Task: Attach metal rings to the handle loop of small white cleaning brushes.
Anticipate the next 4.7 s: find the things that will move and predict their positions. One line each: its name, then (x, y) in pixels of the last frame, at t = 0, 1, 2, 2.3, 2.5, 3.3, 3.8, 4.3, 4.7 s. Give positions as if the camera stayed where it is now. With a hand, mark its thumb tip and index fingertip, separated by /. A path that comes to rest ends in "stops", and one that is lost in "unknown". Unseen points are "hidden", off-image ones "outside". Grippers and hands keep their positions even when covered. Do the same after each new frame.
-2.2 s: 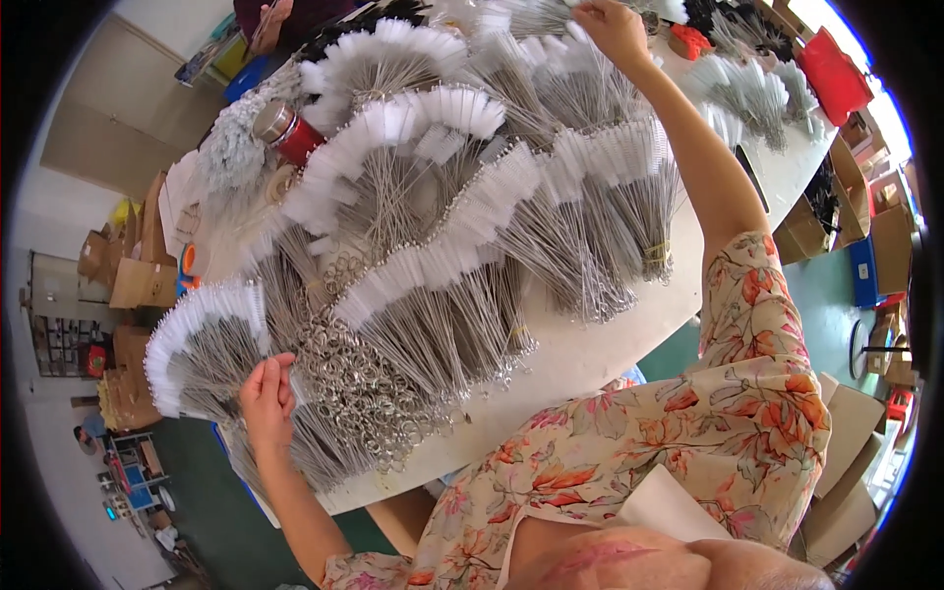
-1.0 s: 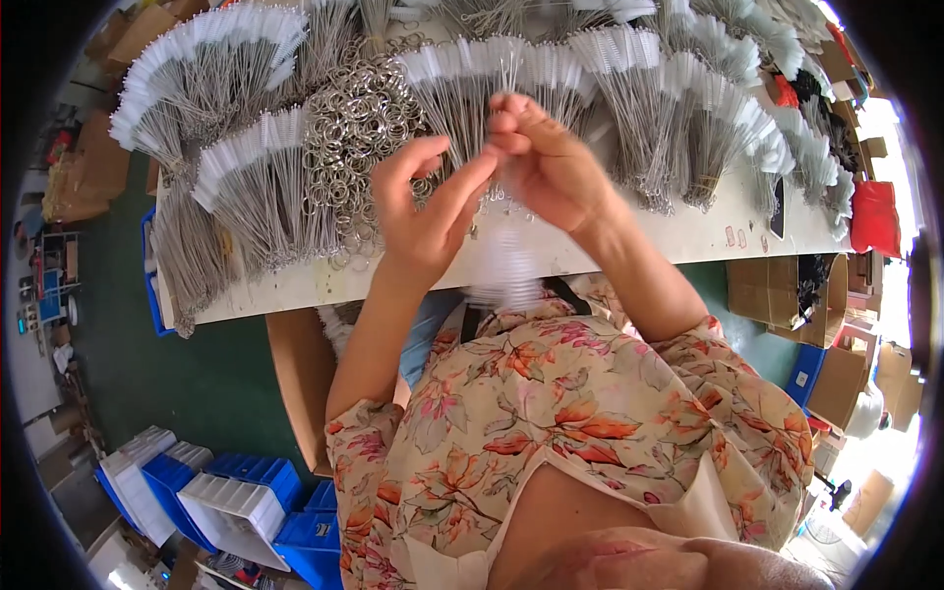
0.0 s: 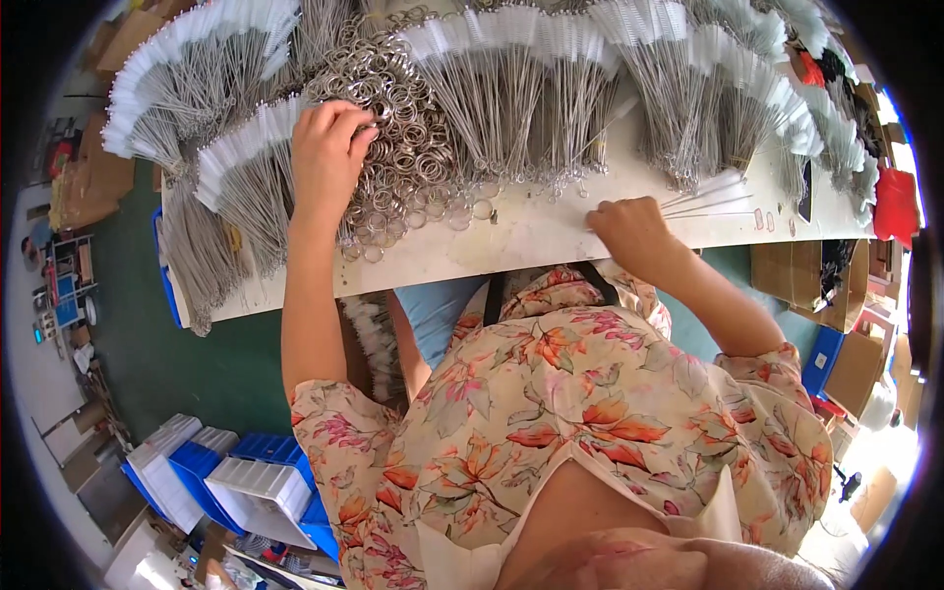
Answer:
bunch of white cleaning brushes: (681, 204) (625, 178) (494, 218) (585, 213) (570, 225) stops
metal ring: (364, 130) (471, 197) (437, 201) (480, 256) (474, 268) stops
bunch of thin white cleaning brushes: hidden hidden hidden hidden hidden (681, 4) (709, 57) (788, 138) (842, 118)
few slim white brushes: hidden hidden hidden hidden hidden hidden (158, 221) (129, 191) (250, 135)
left hand: (368, 126)/(365, 112) (456, 205)/(457, 171) (416, 209)/(412, 160) (276, 175)/(263, 180) (266, 179)/(257, 183) (171, 241)/(166, 254) (169, 249)/(169, 259) (148, 219)/(150, 206) (246, 153)/(269, 136)
right hand: (603, 221)/(609, 219) (512, 231)/(503, 218) (463, 218)/(463, 215) (505, 227)/(497, 217) (498, 84)/(506, 75) (670, 23)/(668, 17) (716, 79)/(719, 79) (786, 140)/(790, 152) (836, 117)/(834, 118)

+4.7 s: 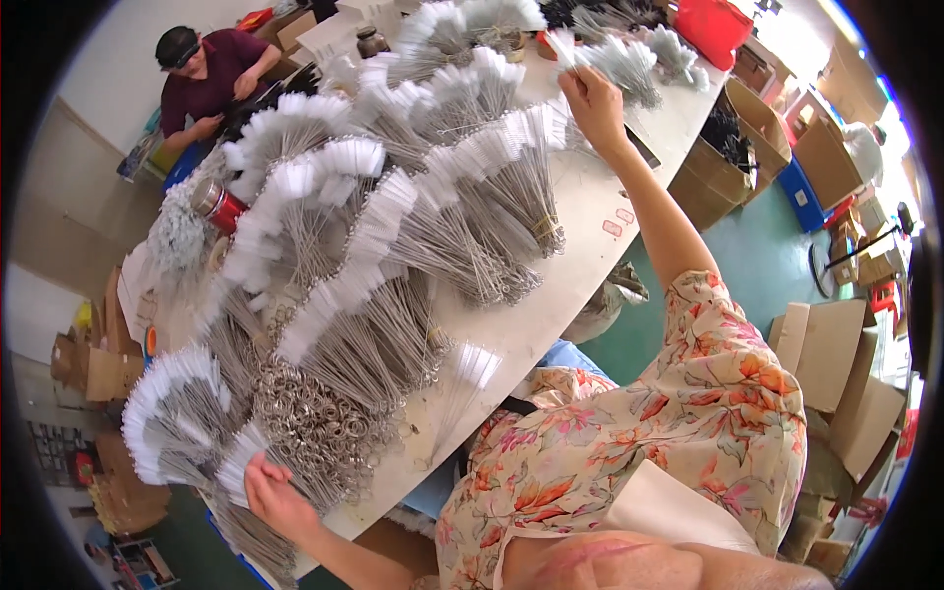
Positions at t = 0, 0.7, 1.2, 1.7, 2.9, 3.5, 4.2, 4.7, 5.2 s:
bunch of white cleaning brushes: (463, 392) (463, 392) (463, 392) (463, 392) (380, 468) (380, 465) (352, 490) (347, 567) (448, 553)
metal ring: (428, 466) (428, 466) (428, 466) (428, 466) (360, 465) (350, 465) (331, 492) (316, 566) hidden
bunch of thin white cleaning brushes: (566, 71) (381, 399) (469, 345) (545, 297) (387, 464) (395, 459) (360, 483) (348, 561) (453, 555)
few slim white brushes: (243, 457) (373, 396) hidden hidden hidden hidden hidden hidden hidden
left hand: (248, 468)/(254, 452) (361, 418)/(340, 422) (398, 461)/(320, 416) (402, 453)/(395, 452) (372, 465)/(338, 453) (350, 463)/(340, 453) (331, 488)/(333, 474) (304, 556)/(309, 546) (452, 517)/(450, 516)
right hand: (561, 80)/(564, 81) (344, 343)/(338, 361) (388, 434)/(388, 435) (513, 354)/(514, 355) (374, 454)/(375, 458) (368, 455)/(364, 453) (354, 475)/(350, 474) (385, 487)/(381, 485) (430, 461)/(432, 461)

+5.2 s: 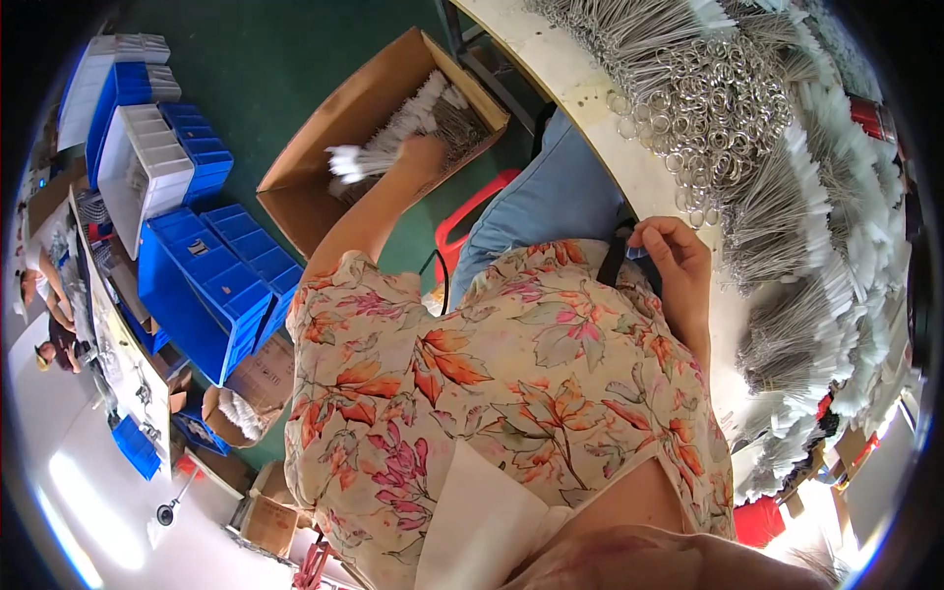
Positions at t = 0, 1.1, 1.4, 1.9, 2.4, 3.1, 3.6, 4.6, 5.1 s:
bunch of white cleaning brushes: hidden hidden hidden hidden (865, 278) (850, 360) (844, 363) (756, 274) (728, 270)
right hand: (647, 231)/(639, 228) (872, 234)/(870, 223) (844, 146)/(842, 147) unknown

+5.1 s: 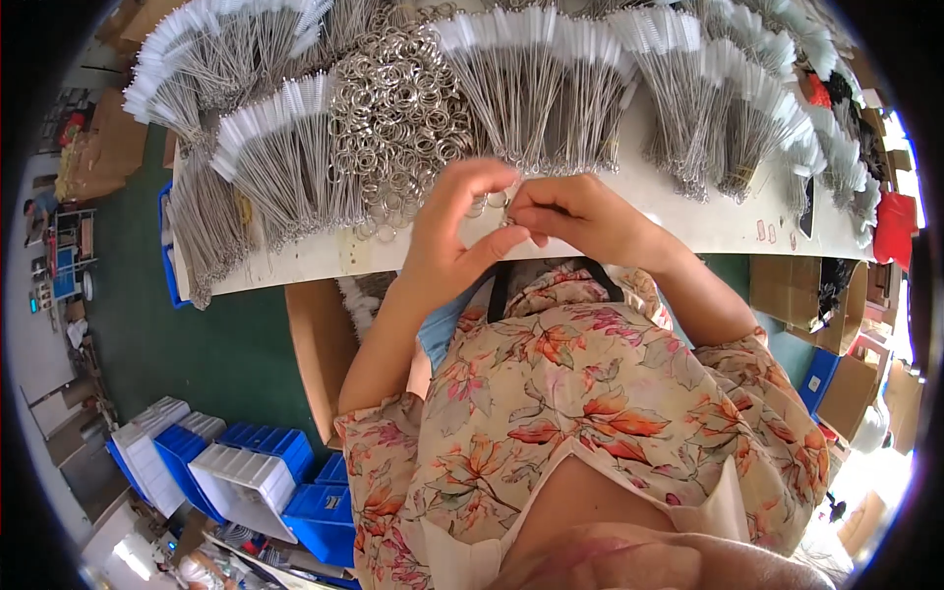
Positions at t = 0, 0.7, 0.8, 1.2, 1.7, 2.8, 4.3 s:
bunch of white cleaning brushes: (519, 229) (637, 219) (628, 213) (566, 185) (610, 171) (535, 215) (561, 219)
metal ring: hidden (414, 149) (408, 148) (455, 166) (458, 217) (438, 190) (464, 246)
left hand: (529, 251)/(506, 172) (415, 146)/(409, 139) (412, 144)/(402, 143) (462, 151)/(458, 150) (455, 212)/(464, 169) (430, 200)/(440, 157) (304, 143)/(296, 152)
right hand: (524, 214)/(524, 220) (547, 215)/(550, 210) (538, 196)/(535, 194) (493, 172)/(485, 169) (510, 236)/(500, 227) (474, 214)/(469, 207) (613, 132)/(615, 119)

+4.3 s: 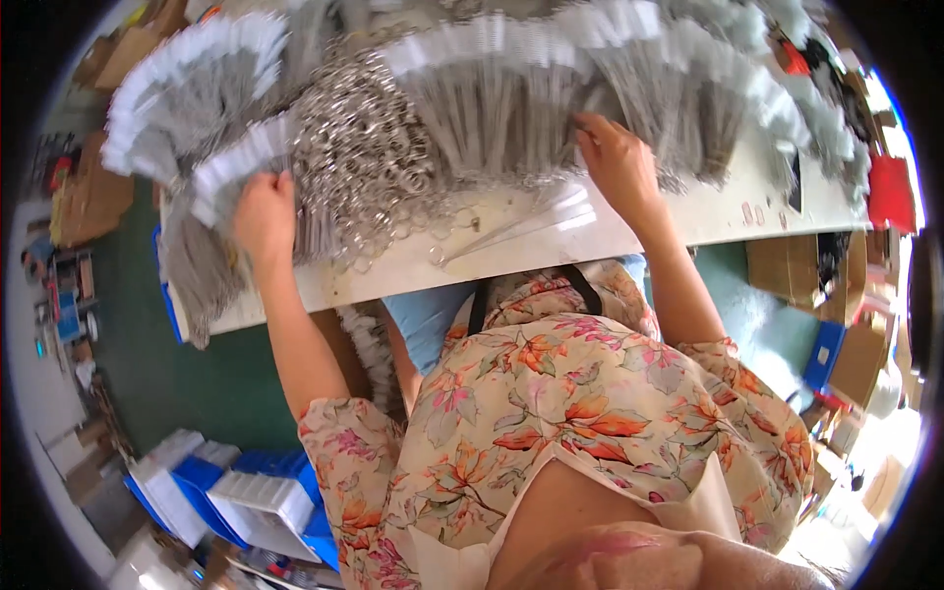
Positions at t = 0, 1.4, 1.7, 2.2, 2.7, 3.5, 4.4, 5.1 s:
bunch of thin white cleaning brushes: hidden (705, 47) (680, 73) (782, 132) (788, 113) (805, 171) (623, 206) (728, 246)
few slim white brushes: hidden (155, 254) (118, 204) (356, 81) (330, 137) (550, 59) hidden hidden
left hand: (283, 177)/(276, 186) (169, 283)/(175, 290) (156, 221)/(157, 220) (374, 129)/(388, 114) (348, 173)/(371, 166) (582, 129)/(587, 126) (563, 239)/(481, 82) (430, 260)/(415, 261)
right hand: (587, 135)/(588, 121) (722, 43)/(712, 35) (682, 88)/(690, 94) (775, 87)/(759, 90) (803, 98)/(801, 105) (799, 178)/(784, 157) (542, 193)/(533, 194) (659, 234)/(657, 232)

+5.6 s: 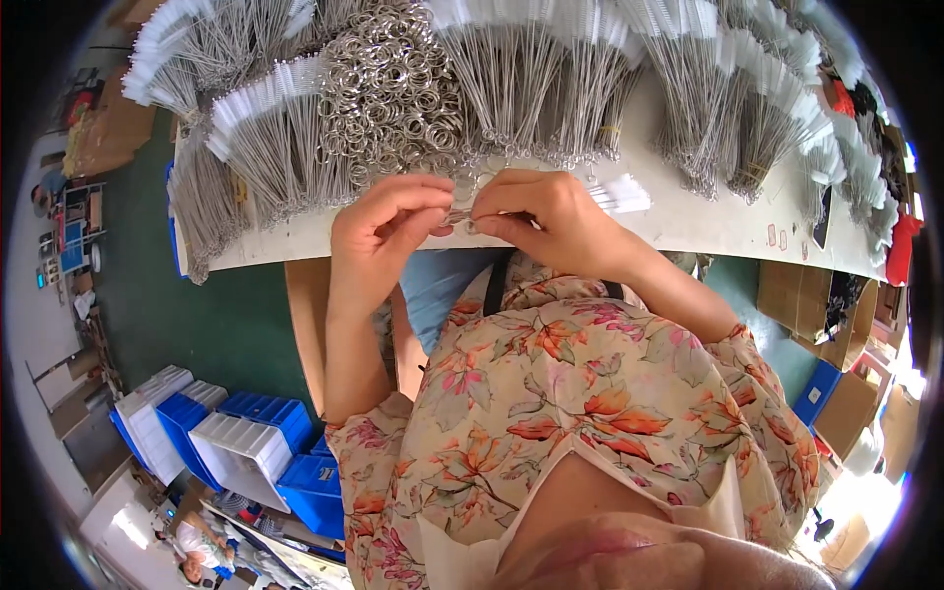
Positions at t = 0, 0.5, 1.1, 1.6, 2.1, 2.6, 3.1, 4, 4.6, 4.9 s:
bunch of white cleaning brushes: (553, 204) (539, 192) (527, 176) (516, 174) (465, 177) (362, 225) (318, 370) (347, 352) (351, 343) (362, 341)
metal ring: (447, 215) (449, 168) (491, 149) (461, 137) (433, 147) (314, 188) (312, 307) (376, 286) (387, 272) (396, 269)
bunch of thin white cleaning brushes: (583, 204) (569, 206) (528, 179) (516, 179) (469, 176) (375, 217) (323, 360) (352, 343) (357, 337) (368, 336)
left hand: (426, 205)/(435, 185) (439, 188)/(446, 143) (470, 163)/(474, 105) (455, 130)/(454, 115) (418, 137)/(435, 120) (288, 177)/(325, 164) (304, 303)/(309, 290) (392, 297)/(378, 277) (399, 290)/(388, 275) (406, 286)/(394, 276)
right hand: (489, 224)/(485, 218) (505, 208)/(499, 200) (511, 159)/(496, 161) (518, 168)/(500, 158) (492, 167)/(475, 157) (421, 176)/(417, 148) (356, 288)/(340, 284) (386, 250)/(403, 255) (399, 238)/(417, 258) (408, 250)/(423, 252)

